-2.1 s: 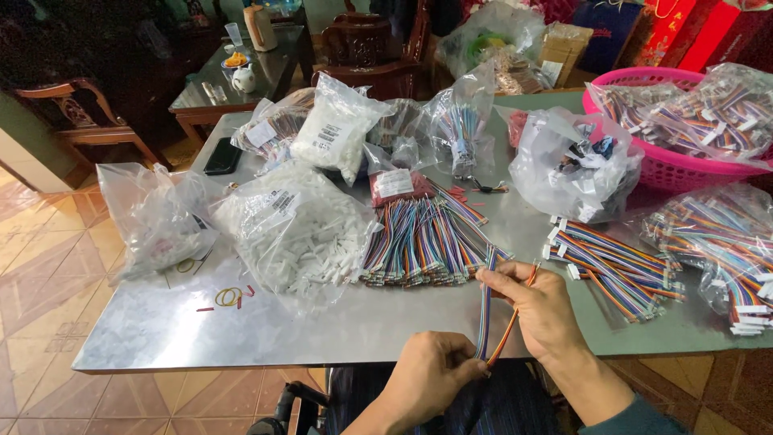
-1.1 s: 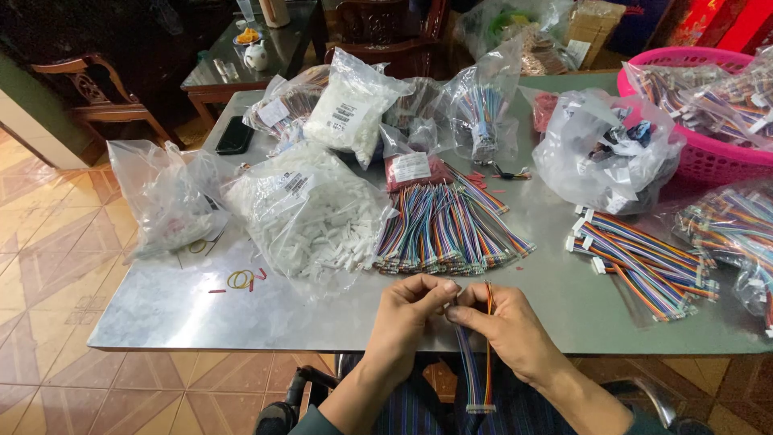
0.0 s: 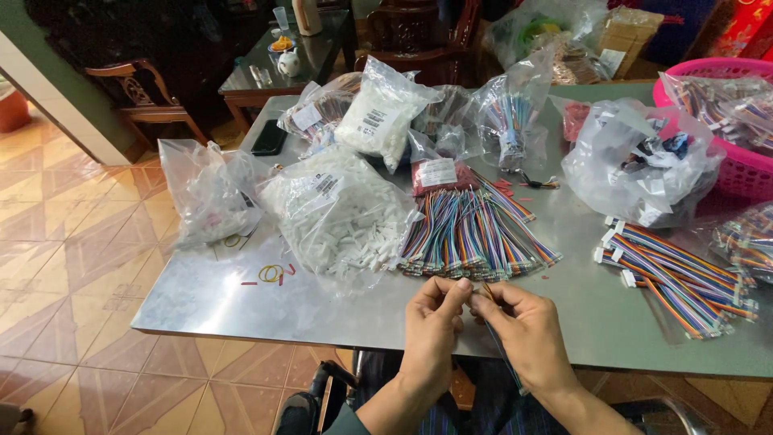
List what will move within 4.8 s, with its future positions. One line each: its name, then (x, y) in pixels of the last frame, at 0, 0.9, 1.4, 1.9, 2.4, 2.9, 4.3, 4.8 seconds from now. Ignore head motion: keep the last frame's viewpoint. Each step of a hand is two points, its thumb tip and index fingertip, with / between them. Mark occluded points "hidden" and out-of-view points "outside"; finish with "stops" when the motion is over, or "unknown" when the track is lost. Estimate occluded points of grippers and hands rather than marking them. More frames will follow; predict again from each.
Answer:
multicolored ribbon cable: (496, 340) (516, 293) (524, 285) (513, 291) stops
small white connector housing: hidden hidden (435, 260) (472, 278) (474, 280) (475, 283) (477, 286) (481, 289)
left hand: (467, 282)/(462, 299) (368, 258)/(374, 251) (439, 265)/(443, 258) (467, 274)/(475, 265) (469, 277)/(477, 269) (469, 279)/(477, 271) (471, 291)/(479, 273) (477, 295)/(481, 275)
right hand: (472, 296)/(471, 310) (490, 288)/(504, 308) (496, 285)/(508, 305) (488, 291)/(492, 303) (488, 292)/(488, 303) (488, 293)/(493, 306) (493, 296)/(506, 312) (488, 301)/(501, 316)

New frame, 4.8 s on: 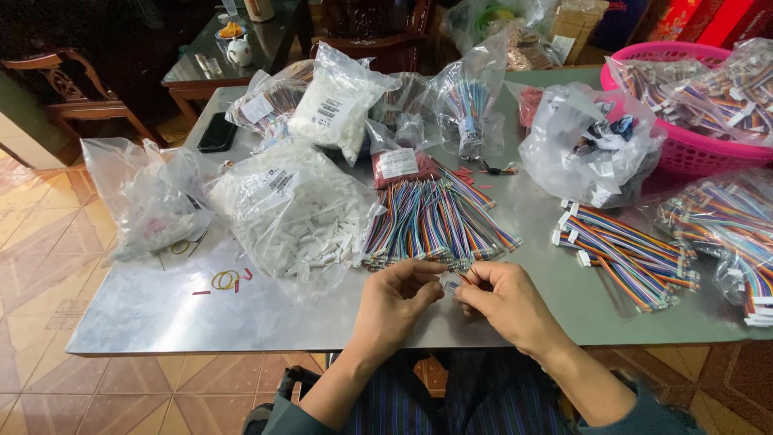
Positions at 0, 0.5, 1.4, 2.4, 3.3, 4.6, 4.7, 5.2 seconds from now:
multicolored ribbon cable: (472, 284) (477, 285) (474, 285) (472, 287) (472, 287) (482, 325) stops
right hand: (452, 292)/(465, 306) (455, 285)/(457, 295) (449, 286)/(447, 295) (446, 287)/(450, 298) (445, 286)/(447, 293) (445, 294)/(453, 303) stops

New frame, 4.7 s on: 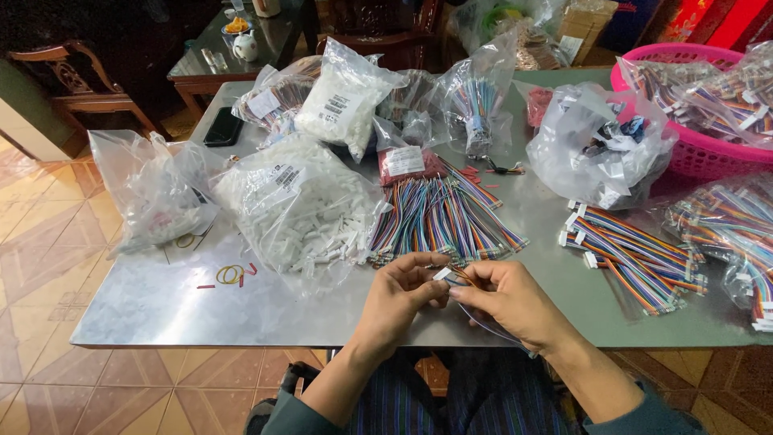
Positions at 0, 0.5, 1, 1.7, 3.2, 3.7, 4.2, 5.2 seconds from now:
multicolored ribbon cable: (487, 326) (486, 323) (490, 321) (488, 325) (494, 325) (490, 326) (479, 313) (473, 288)
right hand: (450, 292)/(462, 301) (448, 294)/(460, 296) (447, 289)/(453, 288) (452, 284)/(456, 295) (447, 299)/(454, 304) (451, 307)/(464, 309) (449, 292)/(454, 295) (450, 285)/(455, 290)

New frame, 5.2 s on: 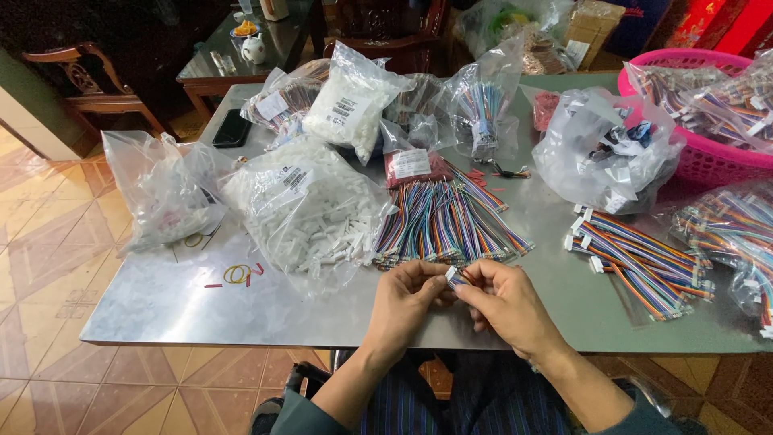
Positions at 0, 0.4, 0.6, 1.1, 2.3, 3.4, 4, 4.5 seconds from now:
multicolored ribbon cable: (478, 290) (477, 293) (478, 288) (473, 287) (502, 329) (496, 337) (493, 303) (466, 286)
small white connector housing: (452, 274) (450, 274) (452, 273) (452, 272) (449, 269) (455, 275) (496, 235) (462, 215)
left hand: (447, 277)/(455, 275) (443, 277)/(451, 274) (443, 268)/(450, 277) (446, 270)/(445, 290) (442, 265)/(440, 287) (448, 270)/(439, 291) (502, 344)/(494, 363) (480, 329)/(474, 341)
right hand: (456, 287)/(460, 292) (452, 290)/(453, 290) (457, 287)/(475, 301) (454, 285)/(458, 299) (455, 276)/(465, 291) (454, 295)/(463, 312) (498, 256)/(482, 262) (468, 302)/(472, 307)

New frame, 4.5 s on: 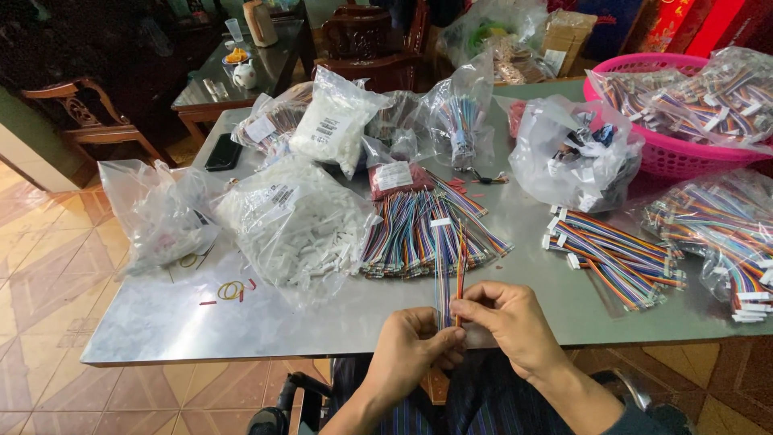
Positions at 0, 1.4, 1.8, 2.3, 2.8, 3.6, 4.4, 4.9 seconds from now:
multicolored ribbon cable: (448, 290) (470, 319) (463, 341) (458, 361) (467, 343) (483, 347) stops
small white connector housing: (441, 222) (451, 258) (429, 280) (420, 301) (427, 297) (439, 289) stops
left hand: (463, 330)/(458, 341) (475, 337)/(461, 343) (445, 294)/(428, 260) (448, 294)/(445, 297) (447, 291)/(444, 286) (436, 284)/(443, 281) (438, 289)/(447, 284) (434, 289)/(439, 279)
right hand: (452, 305)/(455, 310) (470, 275)/(470, 285) (455, 288)/(461, 302) (441, 308)/(448, 321) (450, 290)/(445, 293) (455, 286)/(452, 290) (456, 285)/(455, 299) (451, 293)/(446, 299)

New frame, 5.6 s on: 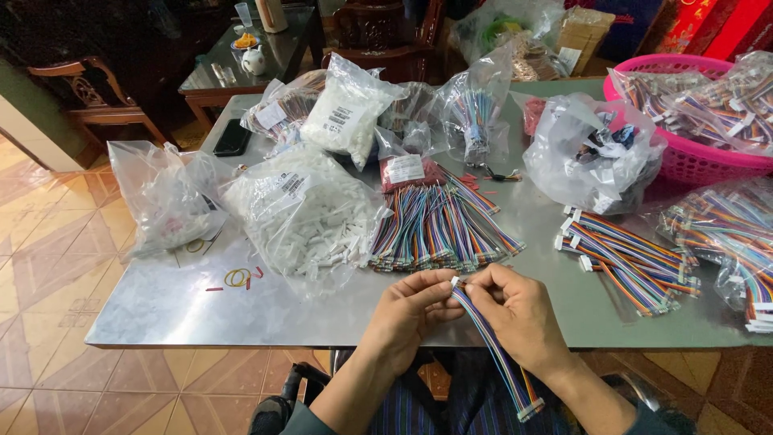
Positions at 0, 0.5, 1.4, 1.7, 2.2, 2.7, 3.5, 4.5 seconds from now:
multicolored ribbon cable: (499, 347) (502, 349) (467, 289) (469, 291) (496, 315) (473, 299) (474, 299) (492, 317)
small white connector housing: (455, 282) (460, 284) (452, 271) (452, 270) (453, 272) (452, 275) (454, 273) (446, 268)
left hand: (451, 287)/(455, 276) (458, 289)/(460, 280) (451, 278)/(449, 267) (451, 279)/(450, 266) (451, 280)/(450, 267) (452, 282)/(452, 270) (452, 280)/(450, 264) (432, 274)/(444, 262)
right hand: (468, 286)/(466, 300) (473, 286)/(478, 304) (467, 272)/(465, 286) (468, 273)/(462, 283) (464, 271)/(461, 279) (468, 276)/(459, 283) (458, 277)/(453, 288) (466, 284)/(475, 292)

